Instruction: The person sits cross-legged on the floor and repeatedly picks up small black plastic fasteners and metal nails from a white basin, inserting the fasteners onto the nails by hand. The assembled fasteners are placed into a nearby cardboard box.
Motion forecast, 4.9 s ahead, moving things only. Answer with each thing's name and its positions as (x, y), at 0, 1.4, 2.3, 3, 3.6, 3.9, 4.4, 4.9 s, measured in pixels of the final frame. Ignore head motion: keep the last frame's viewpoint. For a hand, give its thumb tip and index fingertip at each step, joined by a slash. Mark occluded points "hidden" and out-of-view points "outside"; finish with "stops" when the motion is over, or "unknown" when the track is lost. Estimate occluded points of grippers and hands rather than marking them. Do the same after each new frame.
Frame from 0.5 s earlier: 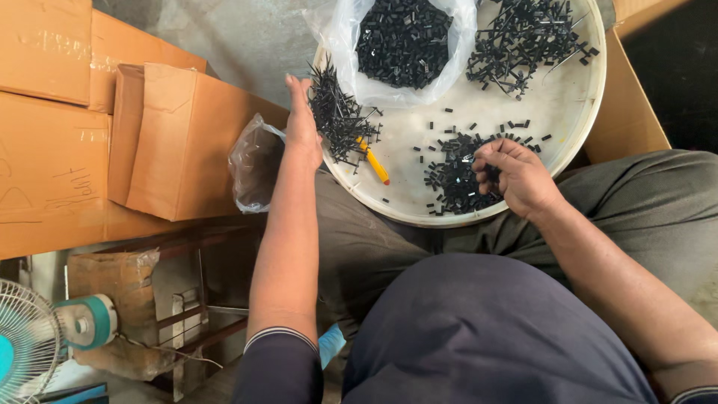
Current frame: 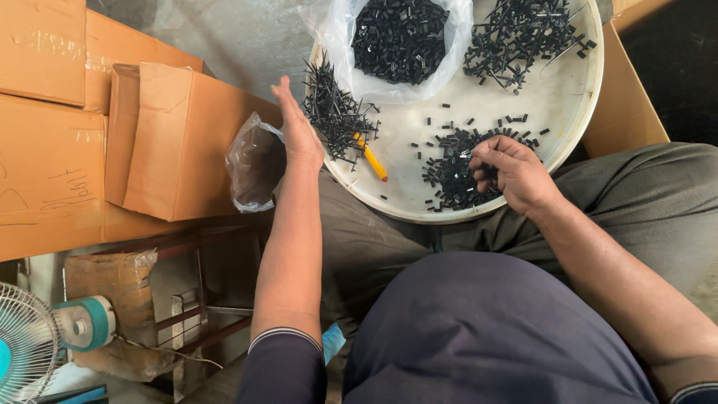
black plastic sprig with small fasteners: hidden (498, 82) (473, 92) (465, 97) (466, 97) (456, 105) (464, 114) (460, 114)
left hand: (281, 90)/(284, 76) (399, 159)/(391, 148) (436, 108)/(435, 96) (453, 97)/(454, 95) (457, 100)/(457, 95) (462, 108)/(464, 101) (466, 116)/(461, 109) (454, 110)/(448, 108)
right hand: (485, 145)/(481, 152) (491, 95)/(505, 72) (498, 106)/(493, 89) (484, 104)/(480, 95) (472, 116)/(477, 96) (488, 102)/(476, 94) (473, 109)/(477, 119) (478, 116)/(472, 122)

